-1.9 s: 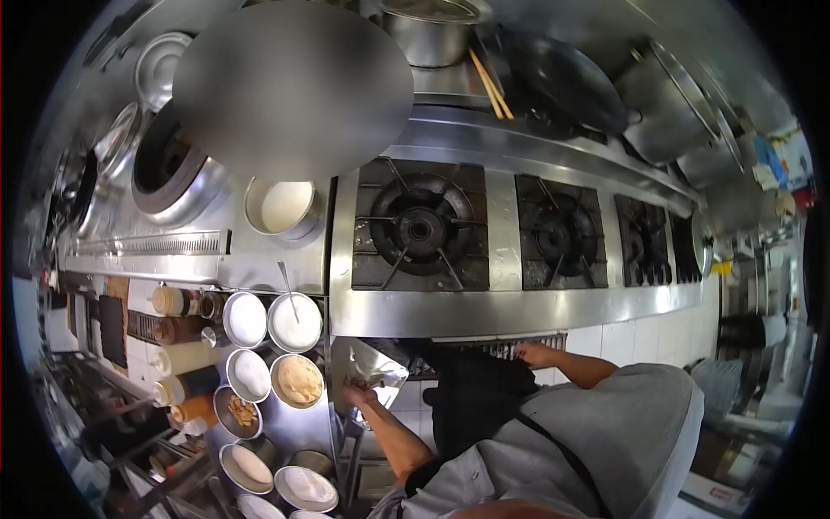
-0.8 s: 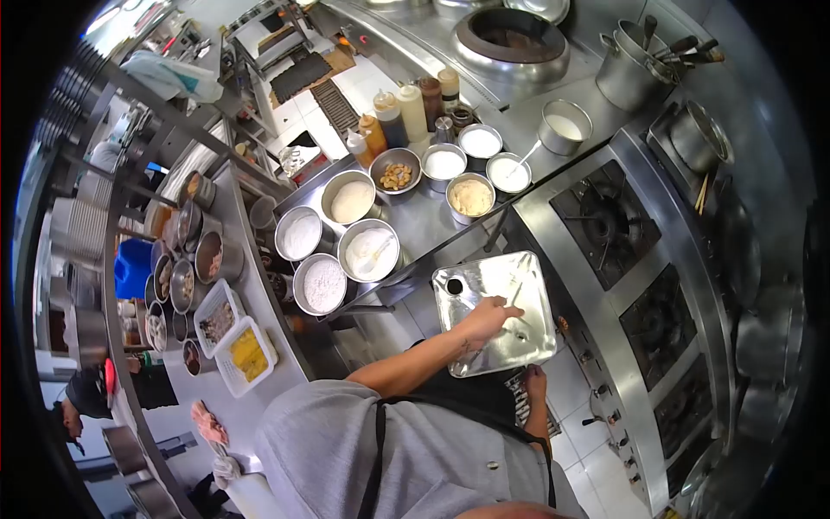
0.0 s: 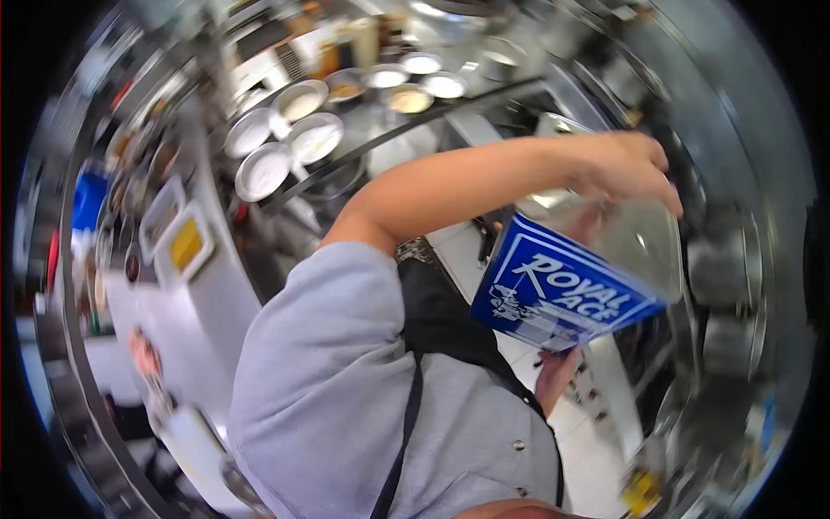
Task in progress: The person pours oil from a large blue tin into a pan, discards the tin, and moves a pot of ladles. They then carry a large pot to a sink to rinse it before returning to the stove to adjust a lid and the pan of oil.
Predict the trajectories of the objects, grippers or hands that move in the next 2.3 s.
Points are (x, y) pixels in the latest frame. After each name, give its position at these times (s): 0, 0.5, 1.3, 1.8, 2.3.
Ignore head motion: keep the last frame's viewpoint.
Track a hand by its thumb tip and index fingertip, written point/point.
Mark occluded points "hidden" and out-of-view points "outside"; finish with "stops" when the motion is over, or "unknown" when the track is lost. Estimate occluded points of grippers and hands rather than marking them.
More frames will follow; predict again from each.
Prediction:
large blue oil tin: (580, 253) (664, 287) (713, 241) (713, 230) (718, 228)
left hand: (675, 211)/(654, 168) (732, 226)/(725, 228) (756, 185)/(743, 201) (743, 166)/(740, 182) (740, 155)/(740, 172)
right hand: (576, 343)/(566, 331) (649, 393)/(647, 392) (740, 331)/(740, 337) (759, 301)/(760, 305) (779, 284)/(780, 288)

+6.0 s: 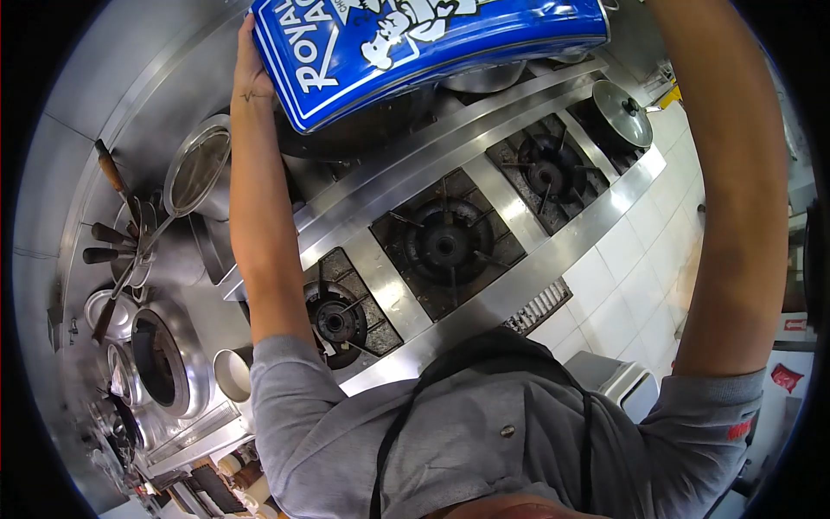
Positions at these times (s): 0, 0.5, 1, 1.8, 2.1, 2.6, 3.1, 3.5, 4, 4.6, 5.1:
large blue oil tin: hidden hidden hidden (715, 256) (768, 302) (765, 225) (741, 184) (729, 155) (722, 127) (747, 96) (734, 74)

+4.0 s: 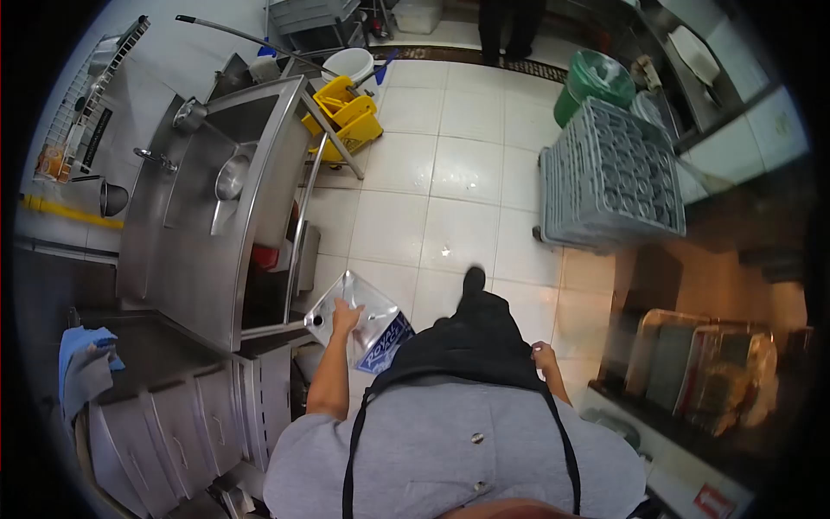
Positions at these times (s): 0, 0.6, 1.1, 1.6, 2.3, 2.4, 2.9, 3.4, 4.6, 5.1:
large blue oil tin: (361, 322) outside outside outside (288, 37) (294, 49) (292, 45) (285, 16) hidden hidden
left hand: (364, 303)/(344, 298) (419, 41)/(404, 45) outside (261, 75)/(250, 80) (275, 84)/(259, 88) (278, 85)/(261, 90) (275, 79)/(259, 87) (273, 66)/(260, 77) (493, 217)/(498, 207) (487, 450)/(491, 443)
right hand: (528, 345)/(531, 340) (419, 47)/(419, 49) outside outside/(313, 2) (299, 52)/(299, 54) (306, 60)/(306, 64) (298, 55)/(297, 60) (361, 73)/(361, 76) (330, 311)/(329, 316) (338, 381)/(335, 375)

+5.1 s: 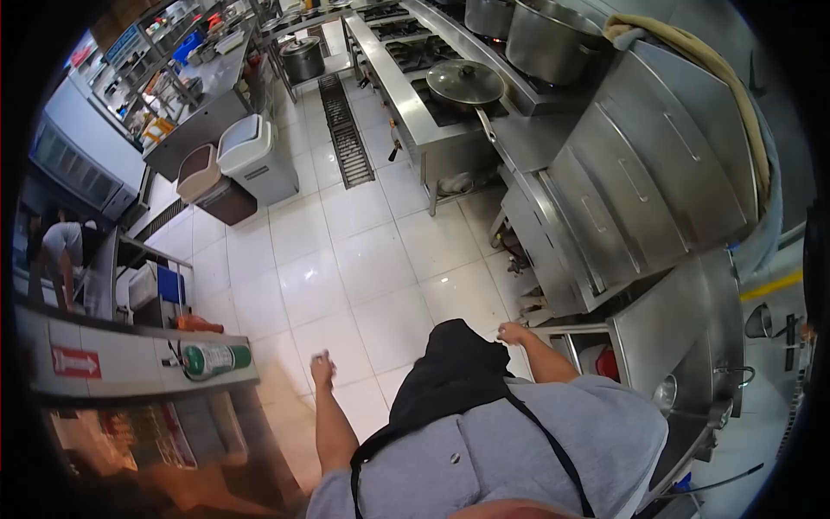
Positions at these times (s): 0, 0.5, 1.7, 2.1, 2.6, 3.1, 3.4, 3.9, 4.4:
left hand: (327, 348)/(327, 353) (323, 293)/(321, 291) (278, 140)/(277, 147) (279, 106)/(280, 108) (323, 21)/(324, 23) outside outside outside outside
right hand: (496, 335)/(501, 333) (437, 234)/(442, 231) (365, 98)/(367, 99) (337, 55)/(342, 57) (346, 33)/(350, 35) outside outside outside outside

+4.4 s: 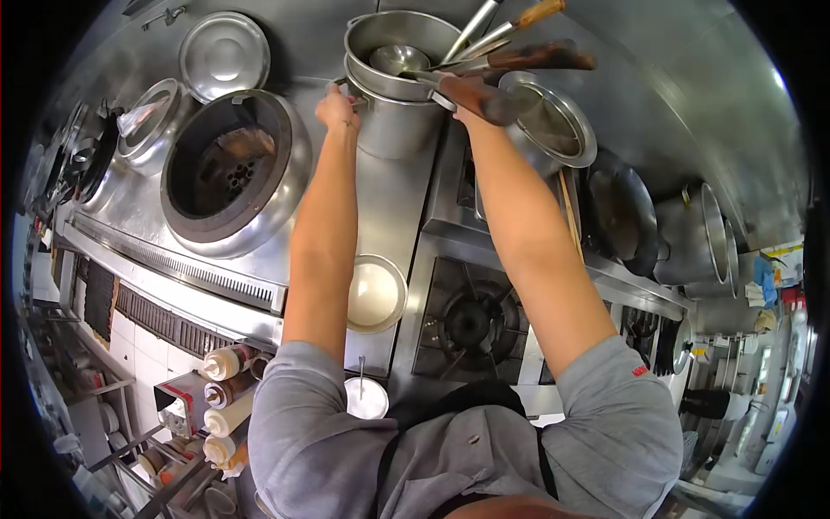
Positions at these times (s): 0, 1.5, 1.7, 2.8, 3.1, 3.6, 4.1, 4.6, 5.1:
steel pot holding ladles: (402, 54) (362, 99) (365, 115) (354, 127) (356, 125) (360, 122) (358, 128) (361, 136) (347, 129)
large steel stockpot with loop handles: (396, 123) (366, 176) (364, 217) stops
left hand: (333, 79)/(340, 83) (281, 115)/(285, 117) (276, 143)/(287, 157) (247, 117)/(266, 104) (239, 126)/(264, 108) (232, 132)/(262, 107) (227, 135)/(256, 110) (287, 191)/(284, 203) (289, 203)/(307, 214)
right hand: (427, 78)/(440, 78) (412, 121)/(413, 126) (431, 132)/(431, 128) (433, 110)/(444, 130) (440, 101)/(441, 132) (443, 104)/(440, 126) (440, 105)/(439, 131) (454, 157)/(462, 151) (305, 187)/(310, 174)

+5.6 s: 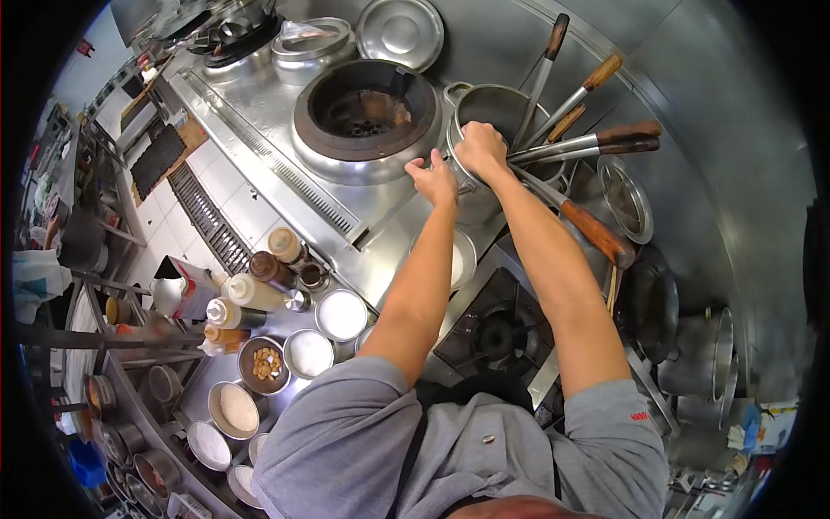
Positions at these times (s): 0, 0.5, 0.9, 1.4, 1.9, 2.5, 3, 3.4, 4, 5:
steel pot holding ladles: (506, 132) (516, 133) (517, 119) (521, 128) (520, 131) (511, 111) (592, 80) (691, 310) (576, 414) (558, 385)
left hand: (434, 146)/(421, 158) (441, 135)/(418, 143) (437, 123)/(423, 134) (491, 64)/(486, 82) (491, 69)/(481, 69) (480, 37)/(472, 37) unknown
right hand: (465, 142)/(468, 139) (489, 133)/(488, 130) (524, 122)/(516, 116) (537, 113)/(533, 105) (565, 170)/(569, 166) (591, 99)/(583, 99) (778, 130)/(758, 114) unknown

